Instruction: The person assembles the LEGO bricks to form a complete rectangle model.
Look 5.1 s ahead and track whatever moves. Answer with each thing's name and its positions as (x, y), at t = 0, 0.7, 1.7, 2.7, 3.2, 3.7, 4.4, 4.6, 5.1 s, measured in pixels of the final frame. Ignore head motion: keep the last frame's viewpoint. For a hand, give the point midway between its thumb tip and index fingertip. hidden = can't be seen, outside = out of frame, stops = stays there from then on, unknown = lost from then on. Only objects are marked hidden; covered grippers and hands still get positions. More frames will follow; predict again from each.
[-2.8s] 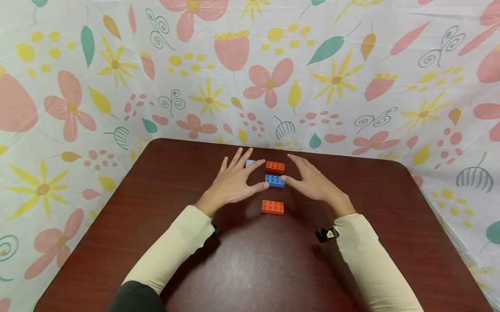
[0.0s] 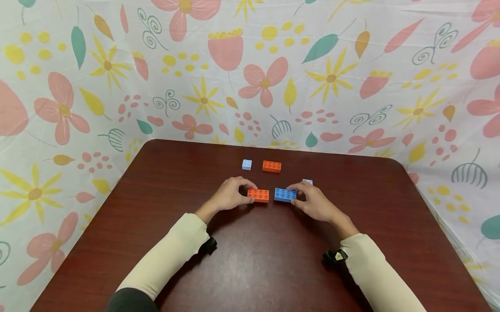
blue 2x4 LEGO brick: (285, 196) (279, 204) stops
orange 2x4 LEGO brick: (272, 166) (272, 166) (272, 166) (272, 166) (271, 165) (273, 171) (272, 195) (271, 197) (269, 199)
right hand: (297, 195) (290, 204) (288, 171) (282, 166) (282, 165) (283, 172) (282, 197) (281, 199) (279, 200)

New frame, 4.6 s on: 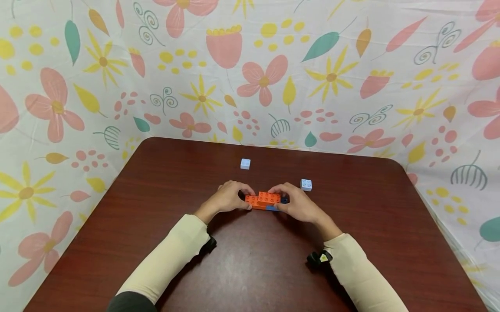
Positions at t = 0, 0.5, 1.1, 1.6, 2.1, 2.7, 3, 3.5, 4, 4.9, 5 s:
light blue 2x2 LEGO brick: (306, 185) (306, 185) (306, 185) (306, 185) (306, 185) (306, 185) (306, 185) (306, 185) (306, 185) (293, 191) (292, 193)
right hand: (279, 199) (277, 200) (279, 200) (280, 200) (280, 201) (304, 183) (313, 178) (316, 183) (315, 185) (304, 192) (301, 194)

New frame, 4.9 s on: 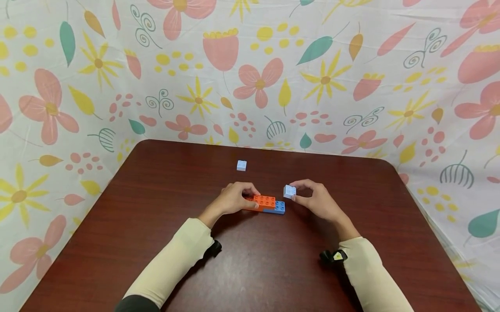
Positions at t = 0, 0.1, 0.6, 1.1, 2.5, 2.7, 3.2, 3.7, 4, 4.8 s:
light blue 2x2 LEGO brick: (290, 192) (288, 193) (282, 202) stops
light blue 2x2 LEGO brick: (241, 166) (241, 166) (241, 166) (241, 166) (241, 166) (241, 166) (242, 166) (242, 166) (242, 169) (245, 190)
left hand: (268, 201) (268, 201) (268, 201) (268, 201) (253, 167) (253, 164) (251, 165) (250, 166) (251, 169) (254, 191)
right hand: (300, 192) (297, 194) (290, 202) stops

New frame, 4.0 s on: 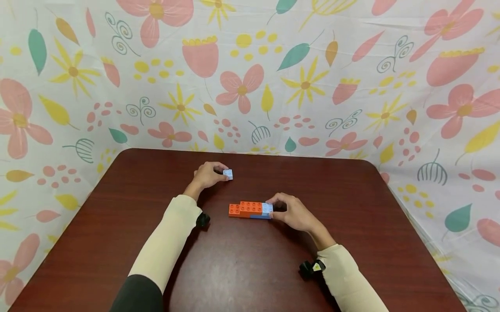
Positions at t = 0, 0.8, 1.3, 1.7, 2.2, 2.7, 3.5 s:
orange 2x4 LEGO brick: (237, 211) (237, 211) (237, 211) (237, 211) (240, 214) (241, 211) (241, 202)
blue 2x4 LEGO brick: (261, 217) (261, 216) (261, 216) (261, 216) (260, 215) (261, 212) (262, 202)
orange 2x4 LEGO brick: (251, 207) (251, 207) (251, 207) (251, 207) (251, 207) (252, 203) (251, 194)
light blue 2x2 LEGO brick: (267, 209) (267, 208) (267, 208) (268, 208) (267, 207) (267, 204) (267, 194)
light blue 2x2 LEGO brick: (227, 174) (230, 196) (234, 206) (235, 206) (235, 206) (235, 202) (237, 193)
left hand: (236, 174) (240, 196) (243, 206) (245, 206) (244, 207) (245, 202) (245, 192)
right hand: (275, 210) (276, 210) (276, 210) (276, 210) (275, 209) (275, 203) (276, 194)

